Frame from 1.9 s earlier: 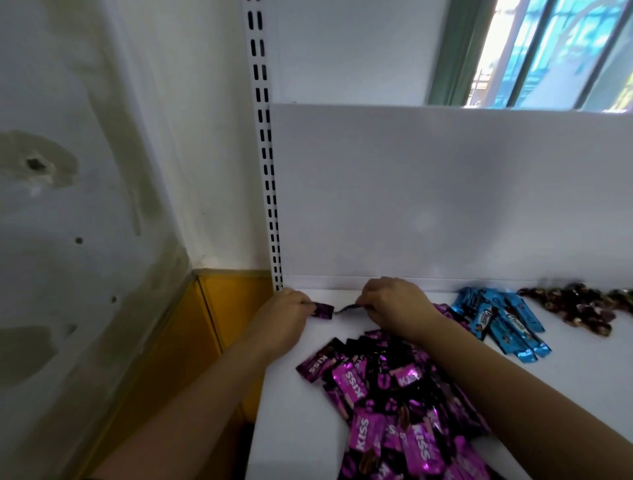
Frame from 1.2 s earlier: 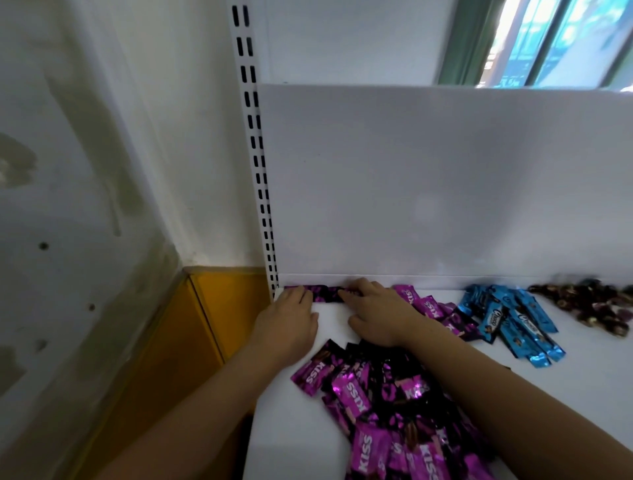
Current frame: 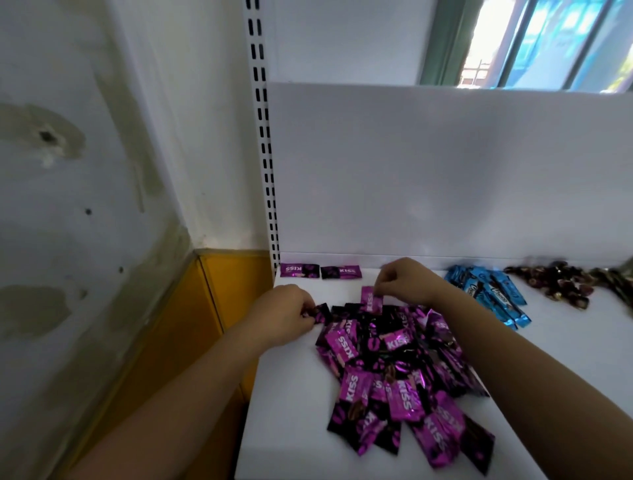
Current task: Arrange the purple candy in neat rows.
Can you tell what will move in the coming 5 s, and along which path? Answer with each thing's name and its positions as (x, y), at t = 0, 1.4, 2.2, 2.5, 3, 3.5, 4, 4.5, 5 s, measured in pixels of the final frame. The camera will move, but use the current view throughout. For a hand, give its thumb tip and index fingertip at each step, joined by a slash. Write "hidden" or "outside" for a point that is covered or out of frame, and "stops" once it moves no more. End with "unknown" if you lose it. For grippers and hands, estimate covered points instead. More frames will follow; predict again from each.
purple KISS candy packet: (316, 314) (308, 282) (302, 283) stops
purple KISS candy packet: (371, 302) (336, 281) stops
purple KISS candy packet: hidden (323, 325) (317, 312) (311, 306) (309, 299) stops
purple KISS candy packet: hidden (346, 322) (357, 312) (352, 315) (340, 300) (343, 297) stops
gold candy packet: hidden hidden (353, 339) (353, 339) (353, 339) (353, 339) (354, 335) (388, 294) (583, 322)
left hand: (314, 317)/(315, 314) (304, 286)/(311, 270) (304, 318)/(312, 318) (306, 309)/(313, 299) (304, 307)/(311, 297) (331, 332)/(334, 317) (337, 371)/(332, 342) (342, 352)/(333, 333) (512, 324)/(510, 309)
right hand: (375, 290)/(379, 296) (341, 289)/(329, 282) (366, 292)/(376, 301) (359, 319)/(350, 310) (346, 294)/(346, 299) (358, 302)/(351, 297) (353, 344)/(334, 330) (392, 300)/(394, 295) (593, 322)/(589, 316)

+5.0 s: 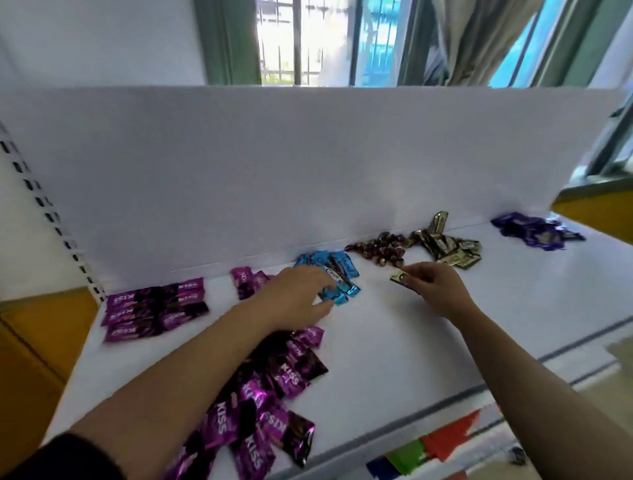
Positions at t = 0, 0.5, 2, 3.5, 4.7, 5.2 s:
gold candy packet: (402, 279) (461, 256) hidden hidden hidden hidden
purple KISS candy packet: hidden hidden hidden (145, 349) (123, 350) (123, 350)
purple KISS candy packet: hidden hidden hidden (174, 338) (161, 342) (161, 342)
purple KISS candy packet: hidden hidden (167, 394) (167, 394) (157, 399) (127, 380)
purple KISS candy packet: hidden hidden hidden hidden (239, 371) (197, 363)
left hand: (334, 299)/(336, 285) (443, 285)/(436, 274) (181, 341)/(188, 328) (133, 349)/(141, 317) (153, 406)/(162, 383) (119, 385)/(126, 363)
right hand: (402, 278)/(401, 274) (471, 256)/(469, 249) (227, 318)/(217, 309) (185, 336)/(179, 318) (225, 371)/(223, 363) (174, 355)/(188, 325)

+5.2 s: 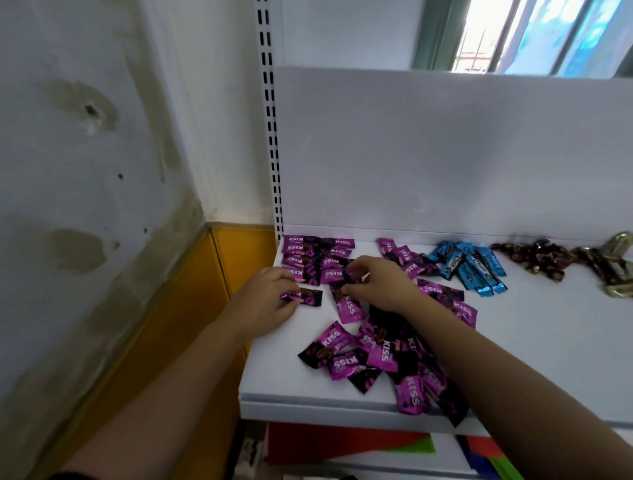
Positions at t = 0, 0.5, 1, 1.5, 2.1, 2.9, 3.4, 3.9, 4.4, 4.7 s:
purple KISS candy packet: (347, 302) (342, 301) (343, 301) (344, 288) stops
purple KISS candy packet: (326, 345) (326, 345) (326, 345) (326, 345) (326, 332) (302, 308) stops
purple KISS candy packet: hidden hidden hidden hidden (380, 330) (344, 310) stops
purple KISS candy packet: (348, 363) (348, 363) (348, 363) (348, 363) (348, 363) (348, 363) (343, 363) (299, 344) (303, 336) (297, 335)
purple KISS candy packet: hidden hidden hidden hidden hidden hidden (359, 330) (344, 331) stops
left hand: (299, 298)/(301, 284) (302, 292)/(305, 268) (303, 292)/(308, 265) (301, 293)/(308, 280) (332, 341)/(331, 313) (307, 316)/(307, 302) (358, 372)/(349, 337) (304, 347)/(305, 326) (325, 337)/(320, 321) (393, 383)/(380, 343)
right hand: (340, 289)/(348, 270) (340, 291)/(333, 282) (338, 273)/(335, 255) (344, 294)/(340, 280) (382, 351)/(364, 333) (340, 315)/(339, 304) (352, 335)/(360, 320) (343, 335)/(336, 320) (395, 330)/(373, 310) (393, 339)/(377, 315)

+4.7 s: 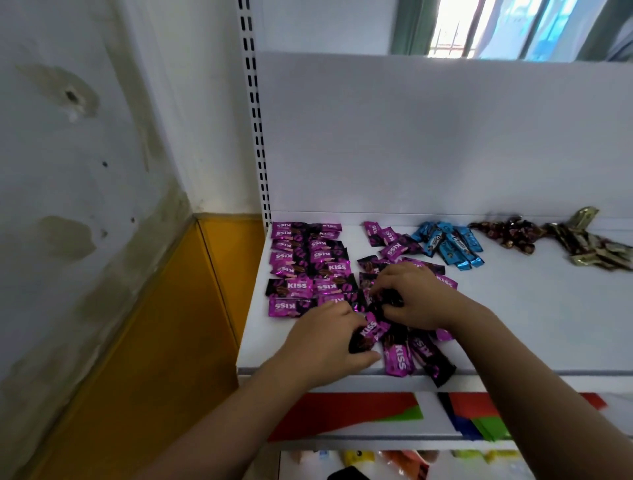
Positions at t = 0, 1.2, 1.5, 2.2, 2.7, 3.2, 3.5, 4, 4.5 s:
purple KISS candy packet: (368, 334) (294, 337) (288, 327) stops
purple KISS candy packet: (386, 296) (357, 343) (339, 322) (343, 318) stops
purple KISS candy packet: hidden hidden hidden hidden (414, 322) (343, 310) (295, 348) (297, 345) (293, 348)
purple KISS candy packet: hidden hidden hidden (425, 363) (441, 352) (392, 345) (344, 343) (335, 338) (342, 341)
left hand: (382, 349)/(369, 315) (298, 344)/(305, 324) (289, 334)/(300, 315) (347, 335)/(349, 320) (406, 320)/(426, 301) (345, 320)/(349, 291) (297, 360)/(307, 329) (292, 352)/(305, 329) (334, 282)/(340, 262)
right hand: (381, 311)/(365, 291) (364, 340)/(352, 318) (349, 332)/(342, 325) (413, 337)/(441, 339) (422, 358)/(439, 338) (388, 353)/(380, 325) (351, 353)/(338, 342) (349, 352)/(329, 331) (416, 263)/(408, 248)

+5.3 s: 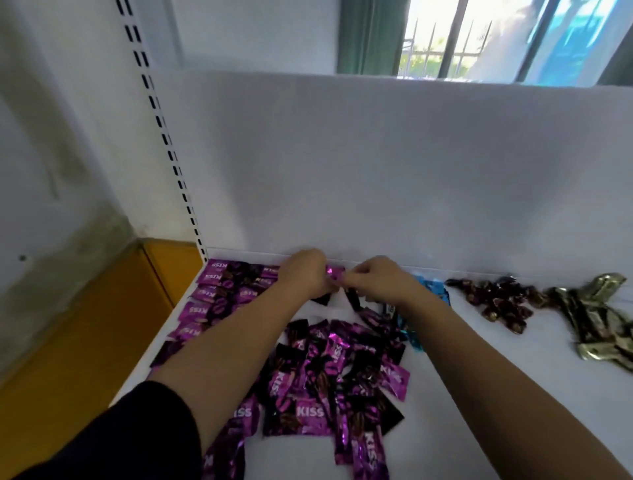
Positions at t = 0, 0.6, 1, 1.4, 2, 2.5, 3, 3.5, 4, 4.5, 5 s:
purple KISS candy packet: (329, 274) (319, 278) (319, 274) (316, 274) (302, 275) stops
purple KISS candy packet: (350, 287) (340, 278) stops
purple KISS candy packet: hidden hidden hidden hidden (301, 328) (291, 316) (302, 296) stops
purple KISS candy packet: hidden hidden hidden hidden (359, 318) (353, 289) (334, 295) (336, 290) stops
purple KISS candy packet: hidden hidden hidden hidden hidden hidden hidden (321, 331) (320, 342) (309, 315) (309, 311)
purple KISS candy packet: hidden hidden hidden hidden hidden hidden hidden (346, 329) (341, 328) (341, 312) (340, 306)
left hand: (334, 284)/(318, 280) (311, 280)/(314, 286) (313, 277)/(306, 286) (308, 276)/(305, 283) (298, 332)/(317, 319) (279, 304)/(282, 299) (308, 305)/(311, 288) (303, 292)/(308, 288) (311, 346)/(326, 334) (298, 319)/(299, 307) (309, 317)/(310, 304)
right hand: (338, 279)/(354, 295) (347, 279)/(339, 279) (342, 279)/(332, 279) (340, 280)/(327, 277) (360, 322)/(365, 307) (353, 298)/(350, 290) (342, 301)/(332, 293) (342, 297)/(332, 289) (334, 337)/(338, 322) (343, 317)/(336, 309) (343, 312)/(338, 304)

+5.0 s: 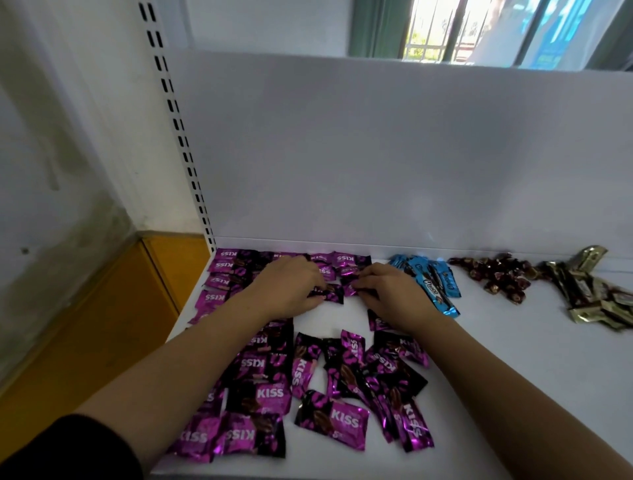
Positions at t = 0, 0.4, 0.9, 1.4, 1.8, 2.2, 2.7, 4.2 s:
purple KISS candy packet: (305, 362) (305, 362) (306, 366) (322, 310) (328, 309) (326, 306) hidden hidden
purple KISS candy packet: (381, 321) (381, 321) (379, 328) (378, 316) (362, 308) (360, 306) (363, 308) hidden
purple KISS candy packet: hidden hidden hidden (352, 350) (352, 350) (352, 350) (346, 344) (342, 322)
purple KISS candy packet: hidden hidden hidden hidden hidden hidden (367, 362) (372, 330)
left hand: (327, 298)/(325, 287) (322, 312)/(325, 297) (314, 350)/(314, 339) (308, 298)/(312, 284) (326, 315)/(331, 299) (326, 314)/(327, 300) (348, 363)/(347, 326) (349, 314)/(342, 293)
right hand: (358, 292)/(352, 285) (387, 309)/(375, 294) (382, 335)/(367, 315) (382, 323)/(368, 304) (367, 313)/(357, 306) (362, 310)/(352, 302) (352, 368)/(368, 358) (375, 326)/(369, 321)

